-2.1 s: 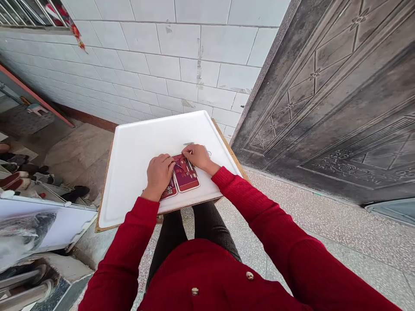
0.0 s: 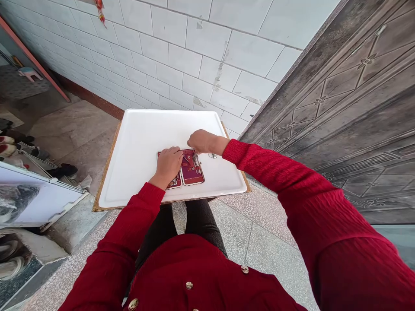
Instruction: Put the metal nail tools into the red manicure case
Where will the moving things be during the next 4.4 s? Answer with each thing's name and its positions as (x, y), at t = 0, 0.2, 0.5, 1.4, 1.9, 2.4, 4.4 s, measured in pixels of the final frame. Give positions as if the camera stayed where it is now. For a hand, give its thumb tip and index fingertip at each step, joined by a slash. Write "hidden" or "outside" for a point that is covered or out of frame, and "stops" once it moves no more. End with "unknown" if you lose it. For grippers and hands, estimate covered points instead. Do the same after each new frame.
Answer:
left hand: (181, 155)/(184, 157) (181, 155)/(184, 158) (182, 156)/(185, 157) (181, 156)/(185, 158) (181, 156)/(184, 157) (181, 156)/(184, 156) (170, 151)/(172, 154)

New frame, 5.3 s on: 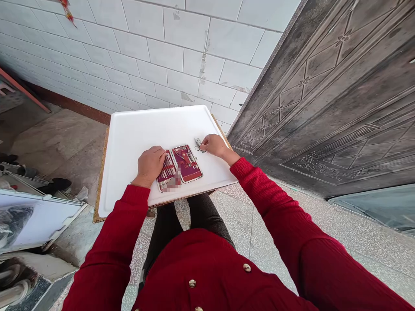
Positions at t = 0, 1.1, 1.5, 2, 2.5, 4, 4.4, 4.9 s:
metal cuticle nipper: (198, 143) (197, 156) (182, 166) (175, 162) (175, 164) (178, 163) stops
small metal scissors: (200, 149) (200, 149) (200, 149) (200, 149) (200, 149) (193, 154) (194, 156) (184, 171)
right hand: (202, 148)/(202, 149) (199, 162)/(198, 161) (187, 176)/(189, 174) (181, 167)/(183, 164) (183, 171)/(181, 167) (196, 154)/(196, 154) (201, 162)/(201, 161) (196, 180)/(198, 179)

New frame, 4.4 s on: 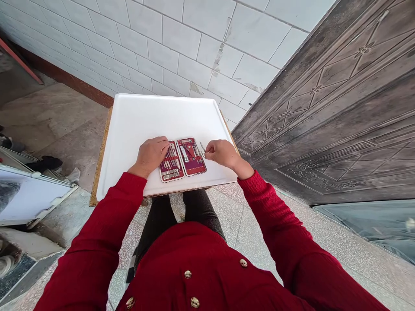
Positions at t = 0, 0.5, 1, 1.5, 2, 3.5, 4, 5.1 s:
small metal scissors: (204, 149) (194, 162) (192, 162) (190, 165) hidden hidden hidden hidden
pair of metal nail clippers: (171, 175) (171, 175) (171, 175) (171, 175) (171, 175) (179, 174) (179, 158) (148, 153)
left hand: (167, 145)/(169, 148) (167, 145)/(170, 149) (168, 145)/(170, 148) (162, 144)/(166, 146) (159, 169)/(161, 164) (158, 170)/(162, 165) (157, 171)/(161, 167) (177, 180)/(173, 172)
right hand: (205, 156)/(205, 155) (199, 174)/(200, 172) (192, 168)/(194, 168) (188, 169)/(184, 166) (175, 176)/(173, 174) (187, 174)/(186, 171) (186, 159)/(186, 158) (188, 140)/(185, 141)

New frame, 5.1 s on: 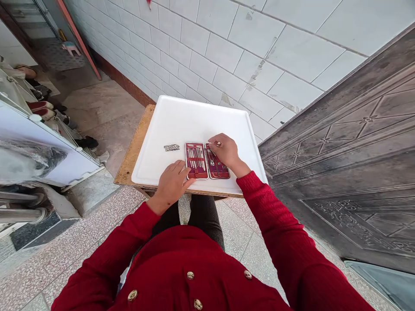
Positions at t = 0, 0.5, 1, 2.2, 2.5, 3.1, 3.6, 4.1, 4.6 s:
flat slim metal nail tool: hidden hidden (188, 145) (183, 139) (168, 137) (173, 141) stops
thin metal nail pick: hidden hidden hidden hidden hidden hidden (192, 153) (183, 134) (172, 139)
right hand: (211, 144)/(208, 144) (192, 152)/(194, 152) (193, 153)/(190, 149) (181, 133)/(180, 133) (174, 139)/(172, 139) (195, 154)/(197, 151) (194, 154)/(195, 160) (187, 138)/(185, 140) (180, 142)/(178, 140)

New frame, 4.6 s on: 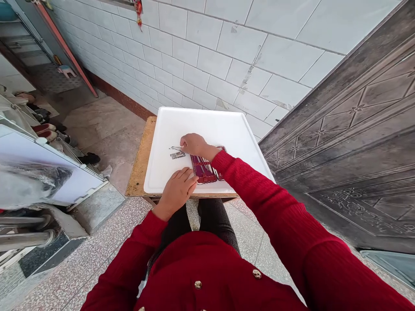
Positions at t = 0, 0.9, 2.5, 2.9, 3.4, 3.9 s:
thin metal nail tool: hidden hidden (194, 155) (184, 145) (183, 147) (181, 148)
right hand: (184, 149)/(182, 147) (181, 157)/(179, 156) (195, 161)/(194, 159) (185, 145)/(185, 145) (190, 146)/(187, 147) (202, 156)/(202, 154)

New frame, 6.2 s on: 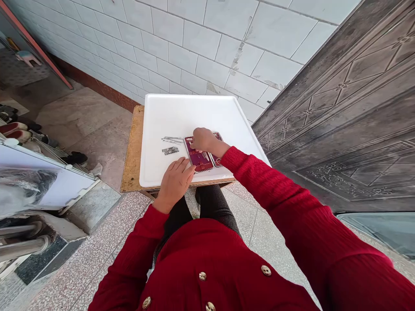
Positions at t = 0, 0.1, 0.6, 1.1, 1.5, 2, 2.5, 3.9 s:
thin metal nail tool: (191, 143) (190, 143) (183, 138) (163, 139) (173, 138) stops
slim metal nail stick: hidden hidden hidden hidden hidden (198, 145) (198, 144) (189, 135)
right hand: (195, 147)/(194, 147) (194, 148)/(193, 147) (187, 140)/(187, 144) (166, 138)/(166, 137) (197, 139)/(198, 142) (199, 143)/(200, 143) (200, 145)/(200, 145) (190, 135)/(191, 139)

